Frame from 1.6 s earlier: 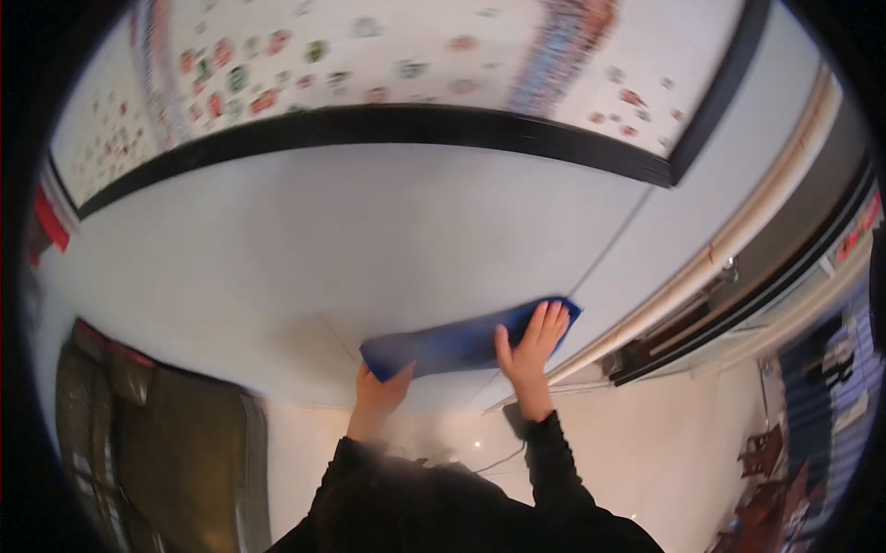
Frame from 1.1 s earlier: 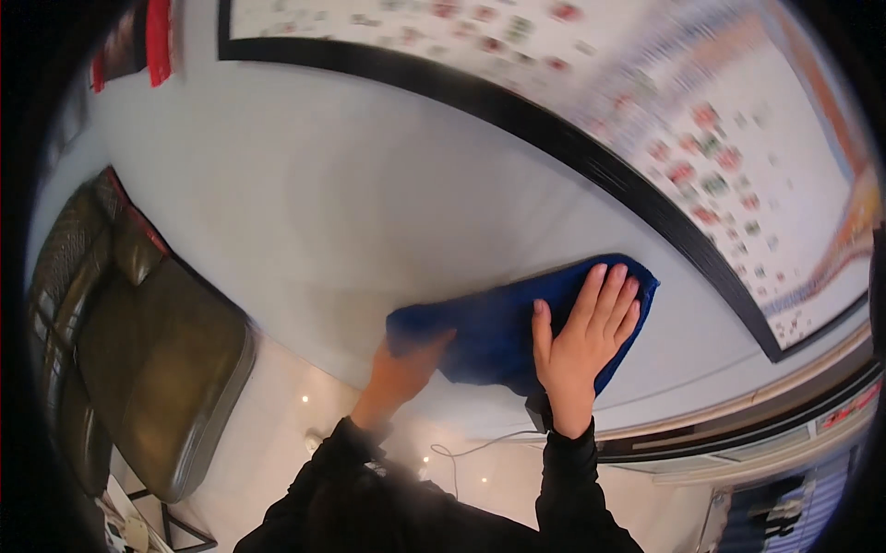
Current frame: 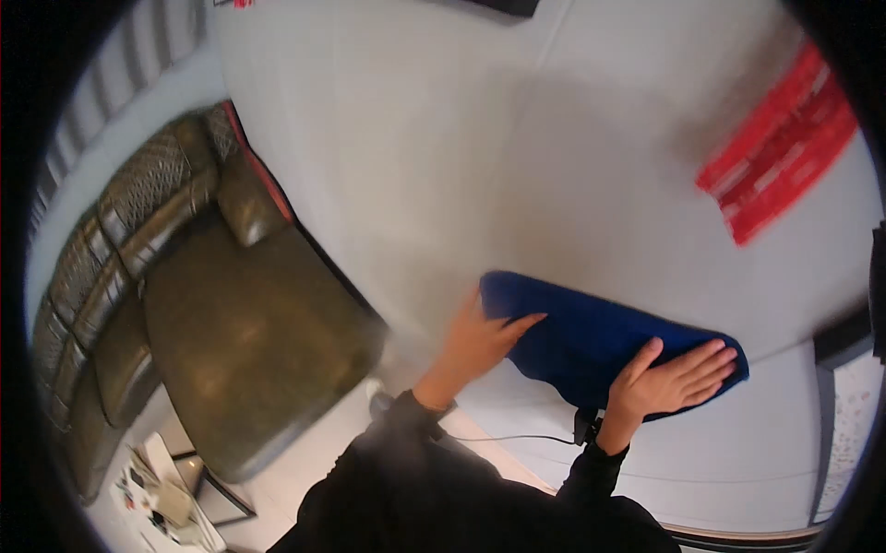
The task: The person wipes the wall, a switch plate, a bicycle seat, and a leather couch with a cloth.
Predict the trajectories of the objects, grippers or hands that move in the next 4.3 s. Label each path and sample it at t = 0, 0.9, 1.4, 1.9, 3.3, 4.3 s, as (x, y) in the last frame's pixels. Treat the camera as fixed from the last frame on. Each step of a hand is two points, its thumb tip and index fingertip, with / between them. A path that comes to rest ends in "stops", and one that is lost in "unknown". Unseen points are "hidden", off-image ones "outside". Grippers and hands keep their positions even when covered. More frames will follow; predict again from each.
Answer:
blue cleaning cloth: (602, 346) (618, 185) (475, 52) (387, 49) (493, 69) hidden
left hand: (516, 327)/(533, 311) (534, 186)/(563, 168) (412, 86)/(408, 70) (335, 53)/(335, 42) (435, 83)/(434, 83) (834, 421)/(833, 410)
right hand: (657, 332)/(719, 336) (757, 220)/(827, 274) (572, 21)/(700, 37) (404, 26)/outside (611, 77)/(700, 134) unknown

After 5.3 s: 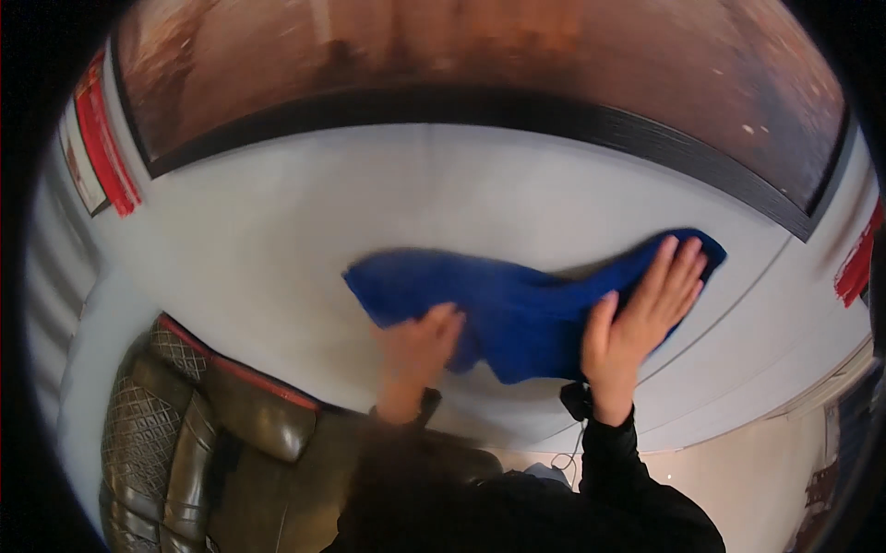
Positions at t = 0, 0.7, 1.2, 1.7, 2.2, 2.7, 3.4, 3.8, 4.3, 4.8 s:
blue cleaning cloth: (533, 315) (264, 282) (326, 239) (627, 298) (625, 359) (477, 394) (533, 400) (569, 381) (587, 353) (591, 314)
left hand: (455, 320)/(443, 306) (315, 327)/(299, 312) (323, 256)/(263, 225) (613, 335)/(599, 317) (589, 378)/(582, 380) (481, 420)/(443, 405) (520, 421)/(514, 390) (531, 393)/(530, 363) (530, 342)/(527, 310) (548, 301)/(533, 262)
right hand: (611, 290)/(669, 235) (268, 285)/(248, 237) (380, 281)/(361, 218) (691, 325)/(738, 309) (700, 348)/(746, 324) (480, 402)/(479, 350) (606, 393)/(638, 364) (660, 388)/(706, 375) (664, 366)/(710, 358) (663, 347)/(712, 334)

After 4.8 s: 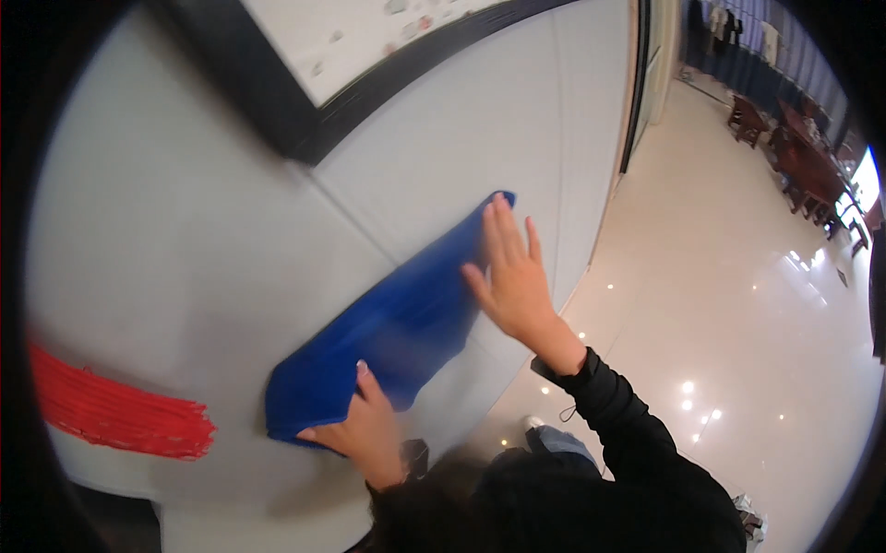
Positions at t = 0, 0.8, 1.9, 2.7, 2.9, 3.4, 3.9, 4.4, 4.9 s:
blue cleaning cloth: (390, 332) (427, 318) (560, 111) (618, 65) (611, 74) (602, 116) (614, 96) (605, 106) (580, 147)
left hand: (358, 364)/(317, 357) (382, 333)/(340, 335) (522, 167)/(500, 192) (600, 101)/(584, 103) (600, 123)/(588, 115) (614, 164)/(593, 165) (611, 135)/(618, 144) (612, 147)/(618, 151) (581, 207)/(588, 208)
right hand: (471, 264)/(493, 206) (485, 295)/(509, 248) (589, 89)/(591, 51) (623, 29)/(627, 6) (619, 33)/(622, 11) (604, 82)/(600, 56) (620, 71)/(617, 51) (614, 80)/(604, 66) (584, 109)/(569, 101)

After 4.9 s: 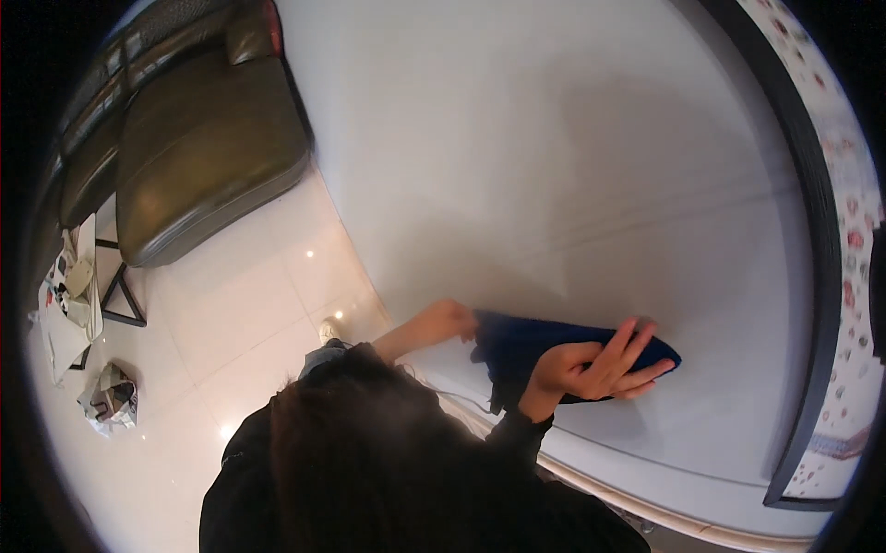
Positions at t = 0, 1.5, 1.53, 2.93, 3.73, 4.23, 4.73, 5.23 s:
blue cleaning cloth: (554, 343) (382, 61) (383, 55) (245, 176) (167, 450) (170, 542) hidden hidden
left hand: (472, 325)/(467, 338) (332, 88)/(330, 102) (332, 83)/(331, 96) (259, 132)/(252, 129) (199, 457)/(198, 449) outside unknown
right hand: (614, 353)/(636, 322) (413, 15)/outside (411, 8)/outside (243, 219)/(262, 188) (149, 457)/(161, 484) (136, 509)/(142, 531) unknown

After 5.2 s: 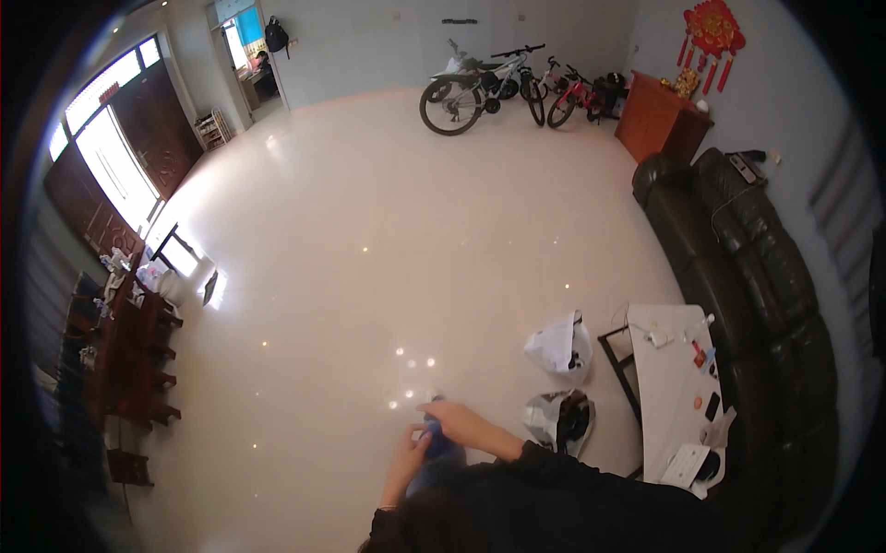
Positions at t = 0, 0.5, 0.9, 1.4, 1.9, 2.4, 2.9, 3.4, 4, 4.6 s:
blue cleaning cloth: (438, 440) (446, 235) (457, 179) (429, 139) (430, 90) (418, 77) (390, 68) (379, 59) (360, 51) (366, 42)
left hand: (430, 434)/(430, 430) (457, 240)/(454, 239) (437, 160)/(437, 163) (412, 134)/(412, 136) (421, 87)/(420, 88) (408, 79)/(406, 79) (384, 72)/(384, 71) (371, 60)/(371, 61) (360, 54)/(359, 52) (368, 37)/(370, 37)
right hand: (440, 417)/(422, 407) (461, 259)/(455, 241) (472, 187)/(475, 185) (450, 137)/(452, 137) (448, 95)/(446, 94) (428, 74)/(427, 75) (400, 64)/(399, 65) (387, 58)/(387, 58) (362, 49)/(363, 50) (370, 46)/(370, 45)

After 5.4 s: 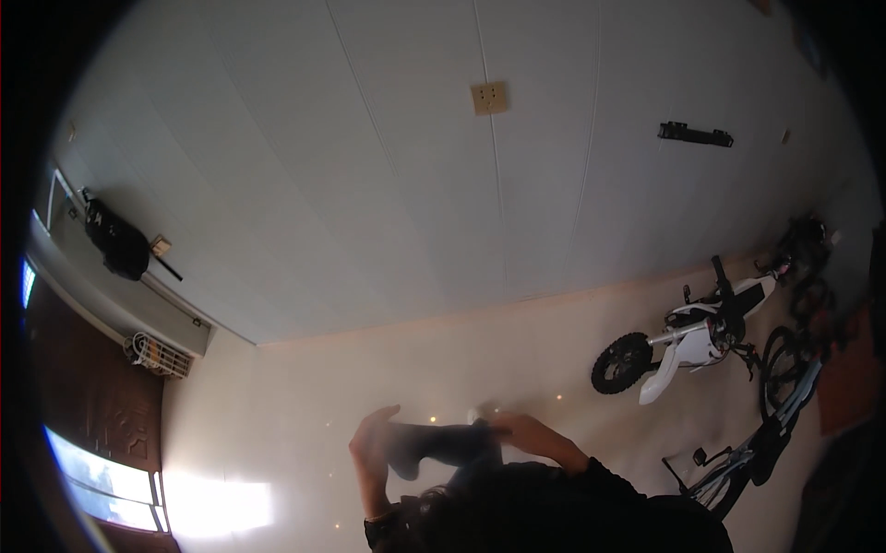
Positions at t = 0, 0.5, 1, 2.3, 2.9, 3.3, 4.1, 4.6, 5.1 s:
blue cleaning cloth: (440, 444) (457, 251) (506, 130) (375, 80) (490, 109) (487, 118) (482, 109) (477, 106) (483, 119)
left hand: (384, 426)/(391, 410) (400, 260)/(405, 246) (458, 164)/(463, 154) (367, 130)/(362, 111) (481, 138)/(482, 120) (465, 149)/(453, 132) (478, 129)/(473, 113) (473, 129)/(467, 114) (479, 138)/(474, 121)
right hand: (492, 438)/(488, 431) (514, 260)/(513, 255) (528, 126)/(540, 114) (358, 92)/(354, 66) (487, 109)/(508, 89) (486, 118)/(493, 96) (485, 115)/(487, 95) (474, 113)/(474, 93) (481, 125)/(482, 105)

